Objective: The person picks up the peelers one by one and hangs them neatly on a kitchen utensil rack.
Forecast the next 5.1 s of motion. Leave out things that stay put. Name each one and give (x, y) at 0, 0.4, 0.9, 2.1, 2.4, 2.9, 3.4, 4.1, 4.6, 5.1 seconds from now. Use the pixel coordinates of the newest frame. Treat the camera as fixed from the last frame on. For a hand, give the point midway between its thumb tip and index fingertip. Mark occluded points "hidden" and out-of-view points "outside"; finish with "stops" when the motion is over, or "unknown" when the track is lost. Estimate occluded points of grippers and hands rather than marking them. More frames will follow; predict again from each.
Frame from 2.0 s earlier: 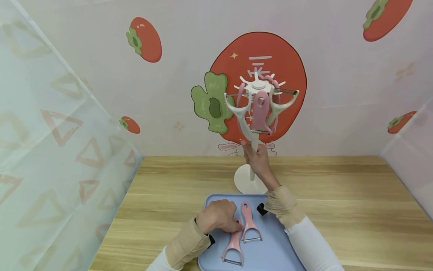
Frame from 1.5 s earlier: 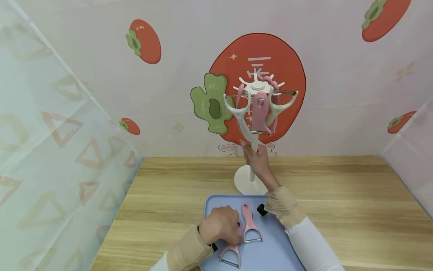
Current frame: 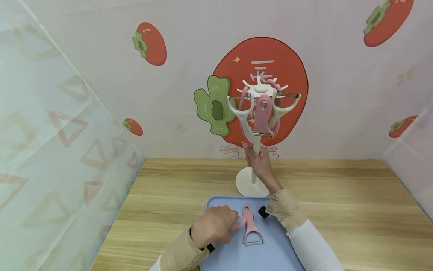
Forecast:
pink peeler: (237, 224) (239, 212) hidden (226, 149) (227, 133) (227, 112) (231, 97) (241, 96) (243, 98) (245, 97)
left hand: (226, 231) (229, 215) unknown

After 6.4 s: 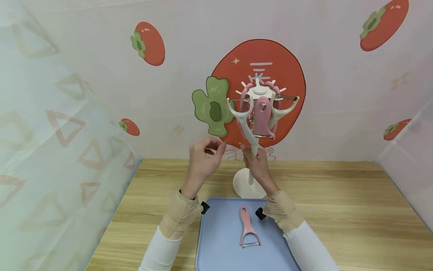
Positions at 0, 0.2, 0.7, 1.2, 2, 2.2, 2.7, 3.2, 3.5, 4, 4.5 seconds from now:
pink peeler: (247, 227) (247, 227) (247, 227) (247, 227) (247, 227) (247, 227) (250, 229) (250, 230) (248, 227) (247, 215) (246, 210)
left hand: (222, 146) (224, 155) (230, 176) (234, 190) (241, 220) (246, 225) (247, 229) (246, 228) (244, 226) (239, 225) (236, 219)

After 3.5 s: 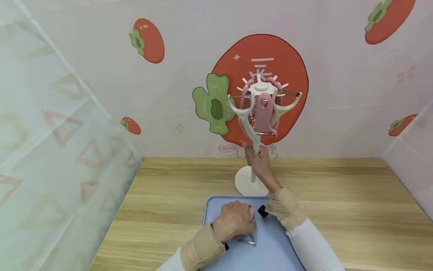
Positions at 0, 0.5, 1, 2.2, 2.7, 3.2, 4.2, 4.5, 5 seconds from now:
pink peeler: (250, 226) (249, 213) (248, 208) (223, 164) (220, 146) (224, 128) (237, 100) (238, 97) (241, 87)
left hand: (247, 225) (241, 223) (238, 217) (221, 165) (220, 146) (222, 129) (235, 102) (236, 100) (240, 95)

